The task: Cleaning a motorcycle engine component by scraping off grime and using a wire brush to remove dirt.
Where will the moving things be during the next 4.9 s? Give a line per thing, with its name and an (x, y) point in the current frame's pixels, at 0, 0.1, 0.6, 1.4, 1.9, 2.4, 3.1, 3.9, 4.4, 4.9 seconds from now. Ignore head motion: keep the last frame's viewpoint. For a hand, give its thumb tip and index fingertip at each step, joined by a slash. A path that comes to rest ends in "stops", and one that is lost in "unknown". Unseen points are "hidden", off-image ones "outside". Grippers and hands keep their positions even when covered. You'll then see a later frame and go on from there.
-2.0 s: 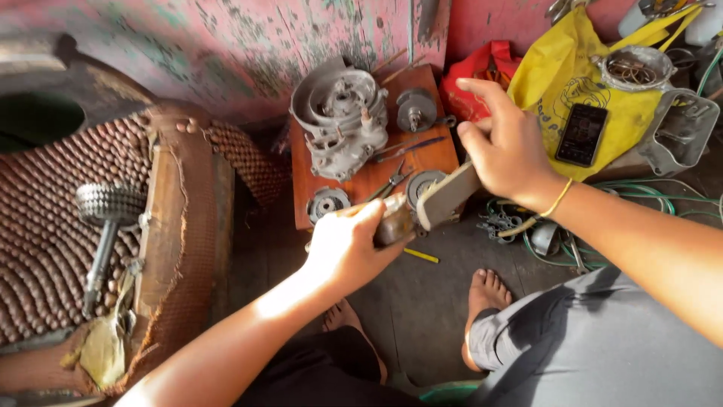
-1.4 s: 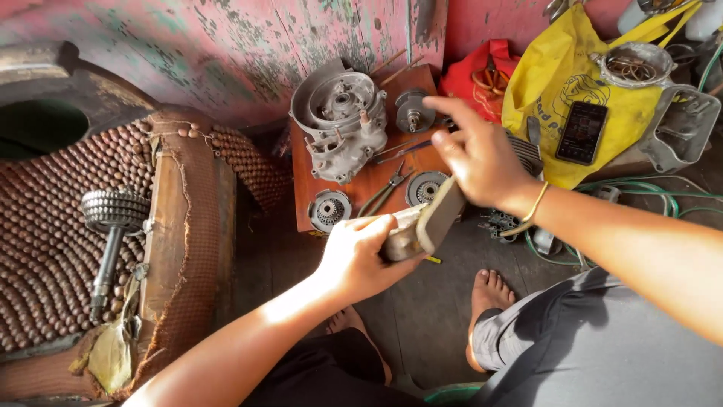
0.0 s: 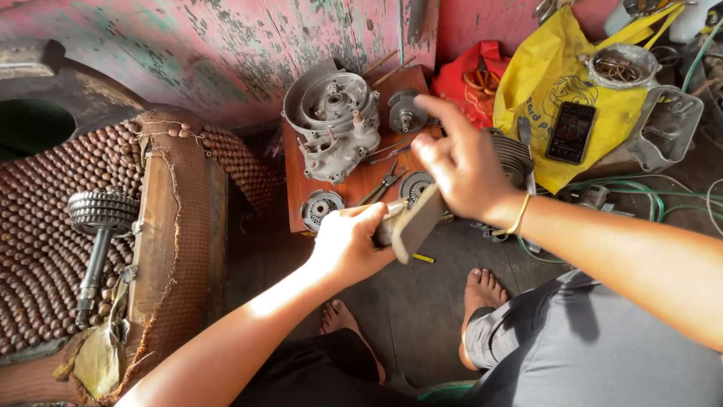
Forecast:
wooden-handled wire brush: (429, 210) (419, 218) (380, 166) (395, 178) (401, 194) (429, 226) (428, 240) (414, 246) (442, 215) (415, 263)
grimy metal engine cover: (387, 226) (389, 228) (367, 210) (352, 219) (374, 261) (380, 268) (379, 269) (373, 278) (376, 270) (372, 261)
left hand: (405, 244)/(380, 229) (404, 249)/(384, 236) (392, 224)/(369, 207) (372, 211)/(356, 200) (377, 252)/(374, 227) (392, 219)/(411, 236) (391, 217)/(404, 244) (395, 233)/(385, 256) (371, 242)/(351, 267) (368, 213)/(357, 248)
right hand: (425, 142)/(417, 103) (415, 151)/(410, 121) (393, 164)/(392, 171) (407, 192)/(402, 162) (432, 189)/(409, 178) (420, 181)/(426, 178) (415, 210)/(396, 190) (401, 223)/(387, 204) (446, 157)/(436, 140) (391, 235)/(384, 214)

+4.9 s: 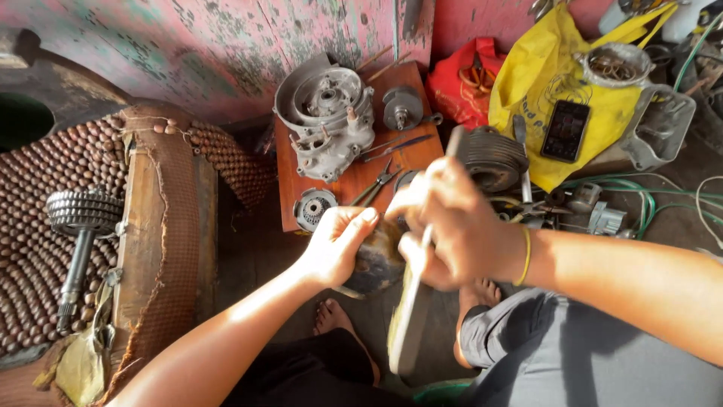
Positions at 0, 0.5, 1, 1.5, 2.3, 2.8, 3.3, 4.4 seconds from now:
wooden-handled wire brush: (423, 266) (426, 245) (426, 215) (451, 196) (445, 212) (425, 251) (416, 151) (395, 170)
grimy metal engine cover: (375, 262) (382, 265) (375, 265) (379, 257) (389, 238) (402, 234) (380, 214) (384, 230)
left hand: (372, 213)/(360, 249) (391, 217)/(375, 254) (378, 216)/(366, 251) (376, 211)/(371, 247) (398, 223)/(386, 244) (413, 231)/(394, 256) (376, 205)/(386, 221) (387, 212)/(405, 215)
right hand: (398, 237)/(391, 215) (408, 218)/(395, 192) (414, 178)/(406, 138) (443, 158)/(436, 121) (435, 174)/(424, 124) (392, 236)/(376, 171) (436, 156)/(421, 138) (418, 180)/(409, 164)

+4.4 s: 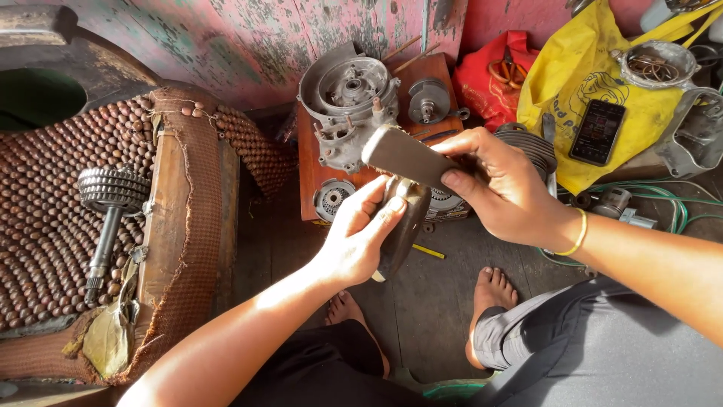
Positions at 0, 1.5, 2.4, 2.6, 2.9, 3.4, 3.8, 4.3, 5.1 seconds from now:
wooden-handled wire brush: (420, 162) (443, 178) (444, 169) (432, 182) (435, 187) (416, 204) (417, 188) stops
grimy metal engine cover: (406, 223) (398, 235) (404, 232) (412, 227) (413, 228) (412, 242) (405, 234) (386, 225) (375, 220)
left hand: (410, 204)/(428, 209) (408, 212)/(418, 220) (408, 215)/(414, 231) (415, 218)/(418, 236) (411, 217)/(425, 229) (411, 223)/(420, 224) (396, 215)/(412, 219) (380, 213)/(389, 216) (356, 213)/(366, 202)
right hand: (443, 173)/(435, 156) (457, 184)/(467, 157) (454, 168)/(466, 163) (447, 179)/(456, 173) (449, 177)/(452, 187) (428, 206)/(437, 199) (426, 190)/(443, 192) (435, 187)/(448, 192) (435, 192)/(445, 190)

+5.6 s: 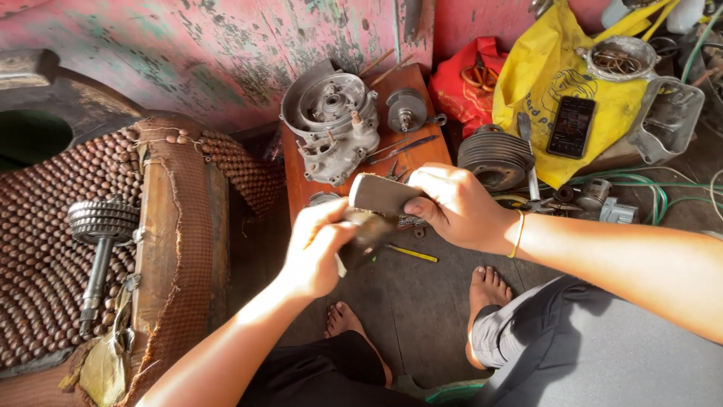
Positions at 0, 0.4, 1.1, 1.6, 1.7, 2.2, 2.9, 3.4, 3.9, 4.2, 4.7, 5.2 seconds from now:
wooden-handled wire brush: (390, 197) (388, 199) (388, 210) (398, 235) (409, 217) (389, 244) (446, 204) (477, 163) (481, 229) (502, 235) (506, 220) (528, 244)
grimy metal engine cover: (366, 237) (374, 244) (365, 262) (368, 259) (365, 268) (377, 248) (395, 221) (338, 243) outside outside (423, 259) (436, 277)
left hand: (357, 227)/(371, 227) (358, 231)/(369, 239) (387, 239)/(396, 226) (394, 259)/(382, 252) (393, 260)/(385, 251) (395, 262)/(393, 243) (398, 264)/(397, 256) (321, 264)/(328, 262) outside outside (415, 277)/(420, 234) (414, 267)/(423, 271)
right hand: (403, 202)/(416, 201) (404, 206)/(414, 205) (402, 208)/(414, 191) (401, 247)/(406, 205) (416, 223)/(417, 187) (402, 227)/(421, 207) (445, 202)/(471, 170) (473, 159)/(525, 141) (463, 229)/(506, 190) (498, 235)/(533, 202) (515, 199)/(524, 199) (538, 275)/(524, 250)

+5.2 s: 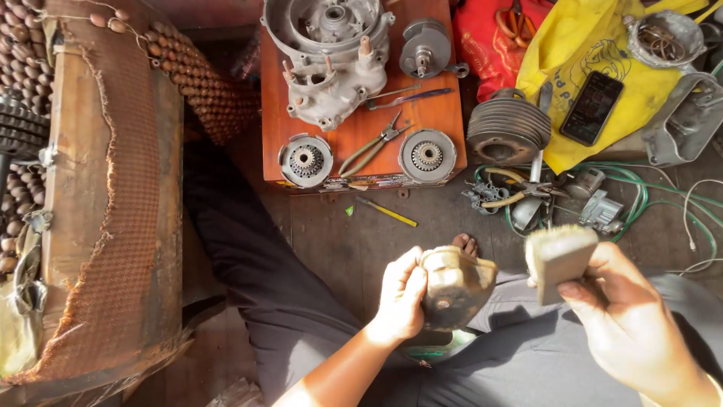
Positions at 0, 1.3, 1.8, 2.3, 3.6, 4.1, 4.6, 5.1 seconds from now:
wooden-handled wire brush: (563, 260) (532, 307) (500, 324) (501, 340) (541, 305) (496, 365) (480, 367) (496, 287)
grimy metal engine cover: (454, 288) (465, 335) (465, 329) (449, 310) (418, 323) (434, 314) (444, 312) (434, 303)
left hand: (429, 272)/(437, 276) (439, 298)/(450, 286) (445, 299)/(479, 296) (431, 286)/(440, 279) (385, 299)/(410, 290) (417, 296)/(419, 278) (426, 294)/(430, 317) (416, 291)/(409, 316)
right hand: (566, 297)/(558, 267) (572, 243)/(575, 227) (512, 258)/(511, 240) (523, 263)/(530, 258) (556, 229)/(559, 150) (481, 287)/(488, 296) (459, 327)/(438, 262) (503, 228)/(511, 153)

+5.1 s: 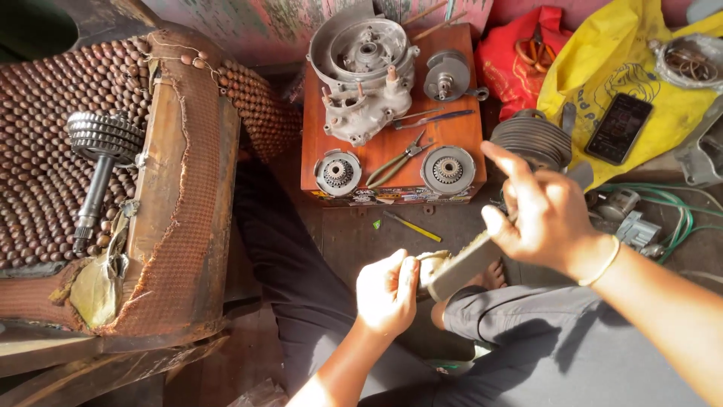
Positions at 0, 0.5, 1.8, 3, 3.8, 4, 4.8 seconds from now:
wooden-handled wire brush: (480, 254) (473, 273) (444, 310) (452, 286) (449, 306) (485, 231) (454, 267)
grimy metal engine cover: (429, 274) (433, 268) (427, 265) (415, 262) (420, 269) (408, 280) (398, 279)
left hand: (413, 262)/(407, 285) (421, 272)/(412, 286) (416, 269)/(405, 281) (406, 268)/(403, 273) (404, 266)/(397, 280) (386, 283)/(384, 304) (374, 265)/(376, 252)
right hand: (486, 203)/(488, 140) (487, 218)/(480, 150) (441, 261)/(439, 194) (454, 225)/(454, 157) (441, 258)/(437, 196) (496, 181)/(517, 110) (462, 217)/(472, 145)

